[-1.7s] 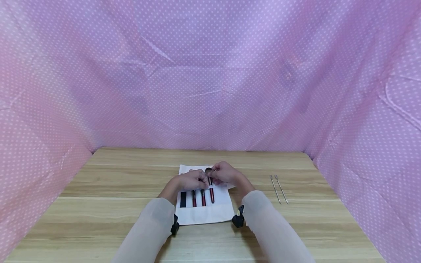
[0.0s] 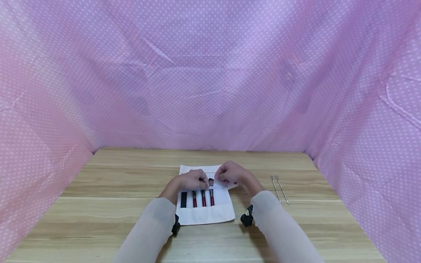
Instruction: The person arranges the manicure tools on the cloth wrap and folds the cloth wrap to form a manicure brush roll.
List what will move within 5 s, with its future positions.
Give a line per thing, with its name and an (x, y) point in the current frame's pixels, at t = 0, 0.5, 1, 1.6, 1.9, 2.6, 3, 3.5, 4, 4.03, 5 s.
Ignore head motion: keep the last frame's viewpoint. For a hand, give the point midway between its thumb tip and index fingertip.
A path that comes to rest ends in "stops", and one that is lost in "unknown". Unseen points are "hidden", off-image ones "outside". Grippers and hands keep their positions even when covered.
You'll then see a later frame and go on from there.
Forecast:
thin metal manicure tool: (276, 190) (276, 190) (276, 190) (276, 190) (273, 190) (265, 187) (253, 174) (233, 165) (223, 167) (223, 167) (217, 177)
right hand: (216, 180) (235, 170) (261, 171) (271, 184) (265, 185) (258, 182) (247, 169) (230, 154) (221, 156) (221, 156) (215, 168)

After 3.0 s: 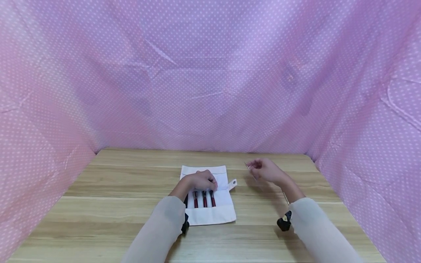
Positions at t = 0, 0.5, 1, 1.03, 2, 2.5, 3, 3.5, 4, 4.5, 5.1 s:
thin metal manicure tool: (255, 175) (234, 166) (224, 168) (224, 168) (218, 178) (218, 183) (218, 187) (218, 189) (219, 192) stops
right hand: (248, 170) (231, 155) (223, 157) (223, 157) (216, 169) (217, 173) (216, 176) (217, 178) (218, 182) (228, 175) (266, 172)

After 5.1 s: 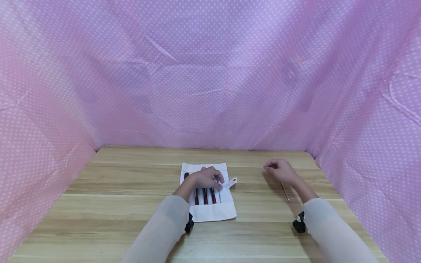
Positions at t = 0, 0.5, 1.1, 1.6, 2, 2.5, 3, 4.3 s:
thin metal manicure tool: (284, 188) (283, 187) (284, 187) (273, 177) (252, 166) (232, 162) (228, 169) (225, 184)
right hand: (266, 169) (277, 175) (274, 176) (267, 164) (248, 152) (234, 146) (228, 154) (224, 171)

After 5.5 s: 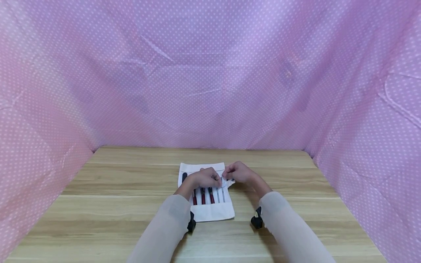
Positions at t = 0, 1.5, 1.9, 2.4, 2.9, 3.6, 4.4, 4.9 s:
red-handled makeup brush: (210, 191) (209, 182) (207, 188) (211, 187) stops
thin metal manicure tool: (218, 192) hidden (214, 184) (213, 183) stops
thin metal manicure tool: (223, 190) hidden (218, 182) (215, 179) (215, 179) (211, 176) stops
left hand: (219, 187) (201, 174) (197, 174) (182, 185) (189, 189) (188, 198) (190, 205) (192, 206)
right hand: (224, 177) (203, 202) (204, 211) (225, 192) (206, 208) (221, 201) (231, 195) (222, 212)

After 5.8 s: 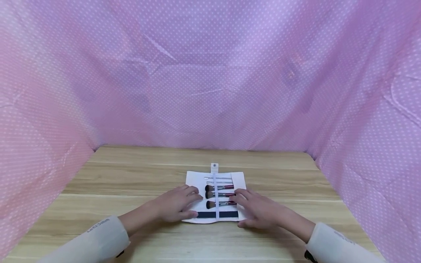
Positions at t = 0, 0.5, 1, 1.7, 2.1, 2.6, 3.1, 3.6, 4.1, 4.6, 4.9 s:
white cloth wrap: (216, 196) (215, 194) (216, 188) (215, 187) (215, 187) (215, 187) (215, 187) (215, 185) (215, 180) stops
left hand: (199, 208) (189, 216) (189, 199) (187, 191) (187, 191) (192, 189) (199, 199) (198, 193) (193, 176) stops
right hand: (232, 213) (239, 211) (240, 201) (240, 190) (240, 190) (236, 188) (233, 198) (235, 192) (233, 177) stops

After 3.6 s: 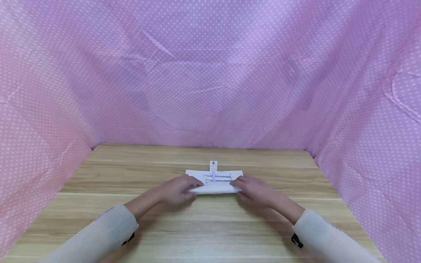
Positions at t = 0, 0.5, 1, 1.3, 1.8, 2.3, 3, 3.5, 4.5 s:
left hand: (197, 192) (193, 174) (191, 173) (191, 175) (192, 175) (202, 173) stops
right hand: (234, 190) (232, 175) (231, 172) (232, 173) (232, 174) (231, 173) (216, 163) (213, 163) (213, 169)

